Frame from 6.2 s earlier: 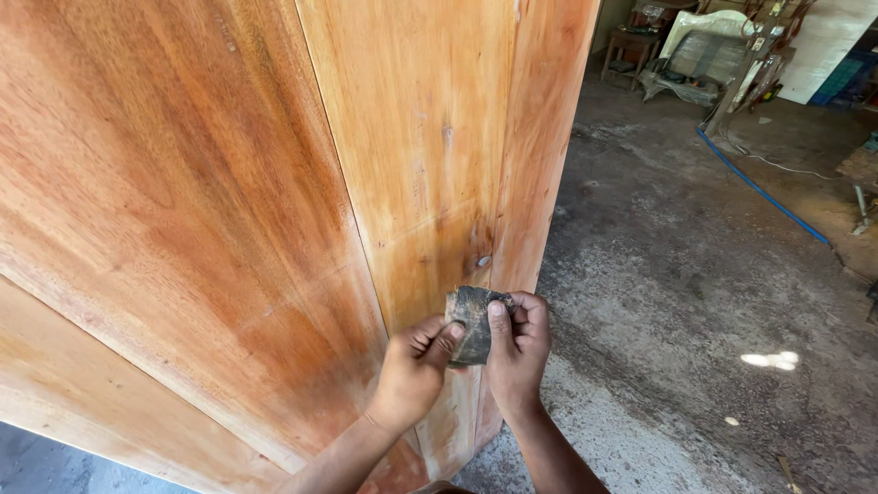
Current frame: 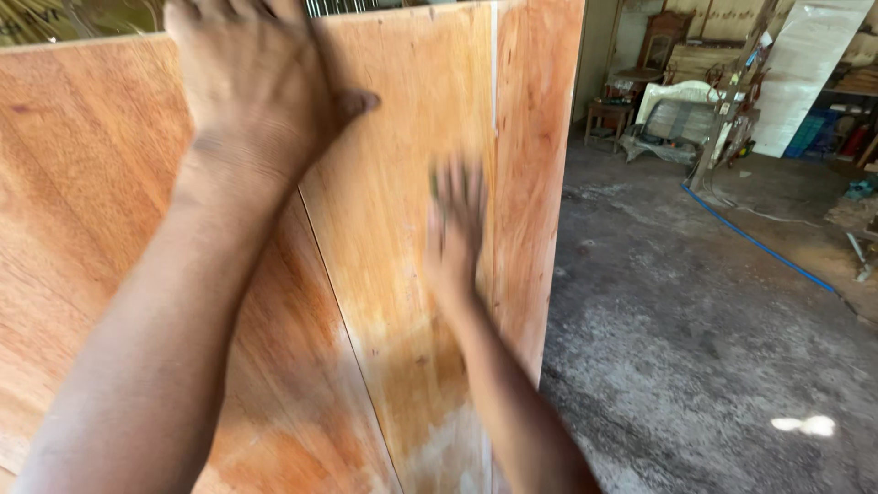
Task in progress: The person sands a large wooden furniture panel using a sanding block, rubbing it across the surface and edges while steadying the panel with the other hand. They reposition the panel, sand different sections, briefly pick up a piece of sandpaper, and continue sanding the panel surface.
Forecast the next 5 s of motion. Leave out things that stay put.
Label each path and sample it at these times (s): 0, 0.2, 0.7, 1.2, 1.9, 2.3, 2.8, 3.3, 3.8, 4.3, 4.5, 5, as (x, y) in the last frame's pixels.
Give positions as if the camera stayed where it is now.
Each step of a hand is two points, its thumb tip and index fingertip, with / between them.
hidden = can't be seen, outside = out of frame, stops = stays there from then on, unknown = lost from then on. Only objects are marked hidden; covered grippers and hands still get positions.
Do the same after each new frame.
folded yellow-green sandpaper piece: (453, 185) (481, 236) (504, 273) (518, 213) (637, 235) outside stops
left hand: (363, 103)/outside (361, 105)/(244, 9) (341, 103)/(222, 26) (345, 105)/(221, 36) (324, 124)/(208, 55) (409, 243)/(368, 189) (490, 488)/(478, 436) outside outside outside outside outside
right hand: (438, 210)/(440, 173) (465, 244)/(480, 217) (491, 272)/(501, 249) (504, 210)/(519, 184) (614, 208)/(621, 197) (487, 291)/(517, 264) outside outside outside outside outside outside

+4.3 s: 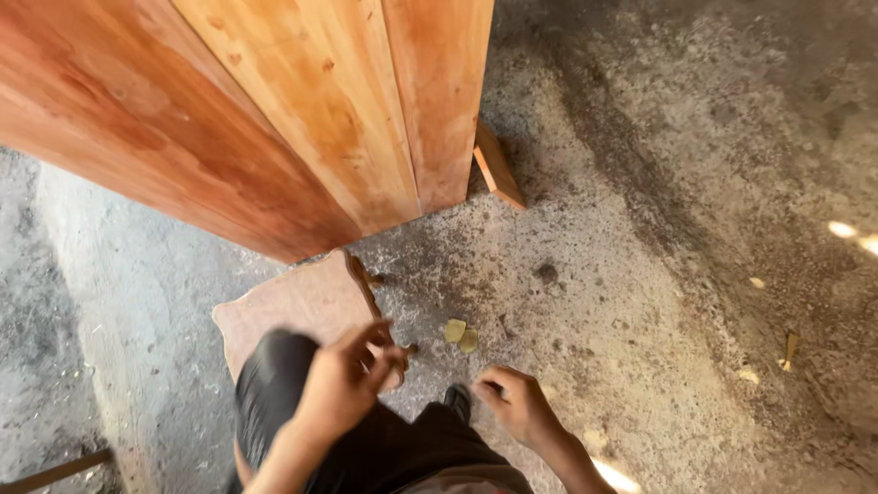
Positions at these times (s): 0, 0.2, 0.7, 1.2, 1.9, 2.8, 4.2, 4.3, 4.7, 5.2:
folded yellow-green sandpaper piece: (454, 331) (454, 331) (454, 331) (455, 317) (443, 364) (422, 493) (360, 492) (353, 484) (319, 483) (368, 390)
left hand: (396, 354)/(391, 324) (441, 386)/(431, 363) (439, 427)/(422, 410) (476, 346)/(446, 337) (447, 389)/(437, 381) (429, 426)/(435, 431) (398, 418)/(401, 398) (404, 414)/(396, 407) (354, 404)/(349, 374) (387, 321)/(405, 299)
right hand: (479, 390)/(480, 387) (532, 398)/(533, 395) (542, 372)/(546, 368) (544, 287)/(555, 266) (467, 344)/(453, 329) (455, 478)/(449, 474) (401, 379)/(404, 350) (388, 381)/(397, 349) (372, 386)/(386, 343) (389, 326)/(397, 313)

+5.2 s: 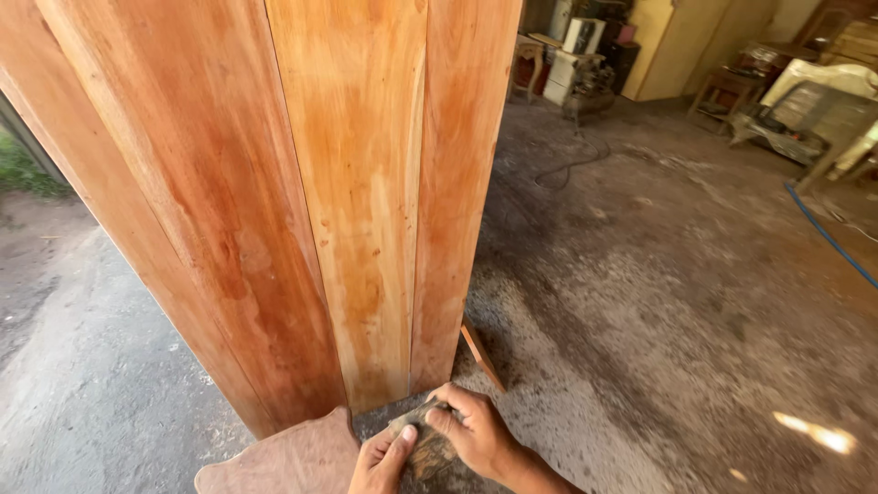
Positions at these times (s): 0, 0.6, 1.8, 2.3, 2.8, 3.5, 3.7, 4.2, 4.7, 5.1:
folded yellow-green sandpaper piece: (427, 436) (425, 188) (383, 8) outside outside hidden hidden hidden outside outside
left hand: (412, 430)/(426, 414) (430, 200)/(426, 178) (398, 29)/(391, 0) (402, 7)/outside outside unknown
right hand: (426, 414)/(430, 407) (519, 216)/(510, 213) outside outside outside outside outside outside outside outside

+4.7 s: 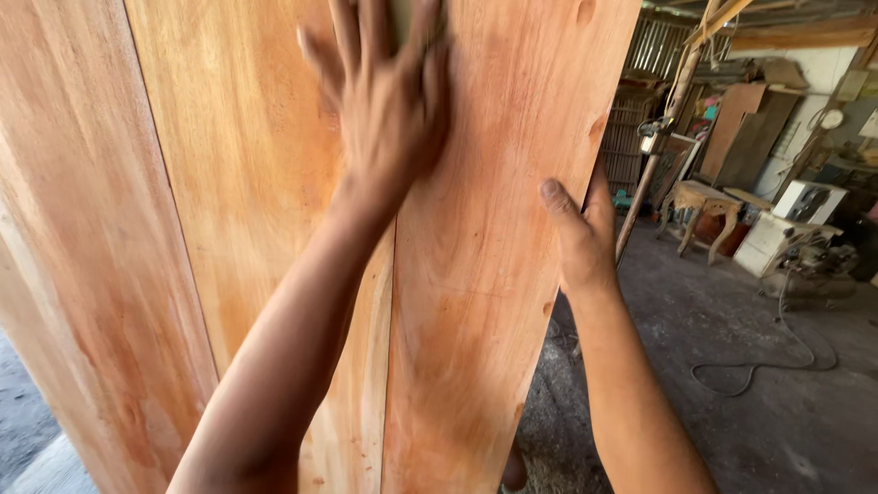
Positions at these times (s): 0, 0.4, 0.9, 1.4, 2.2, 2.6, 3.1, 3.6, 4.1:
folded yellow-green sandpaper piece: (412, 19) (433, 97) (470, 4) (463, 171) (512, 392) (510, 329) (514, 388) (565, 316) (556, 353)
left hand: (432, 38)/outside (456, 77)/(464, 23) (497, 48)/outside (473, 206)/(480, 169) (482, 391)/(469, 369) (410, 153)/(395, 106) (433, 174)/(414, 120) stops
right hand: (547, 183)/(567, 137) (553, 177)/(570, 134) (570, 178)/(578, 134) (581, 187)/(579, 143) (522, 389)/(510, 370) (486, 331)/(486, 298) (494, 359)/(506, 328) (535, 338)/(559, 312) (540, 332)/(564, 306)

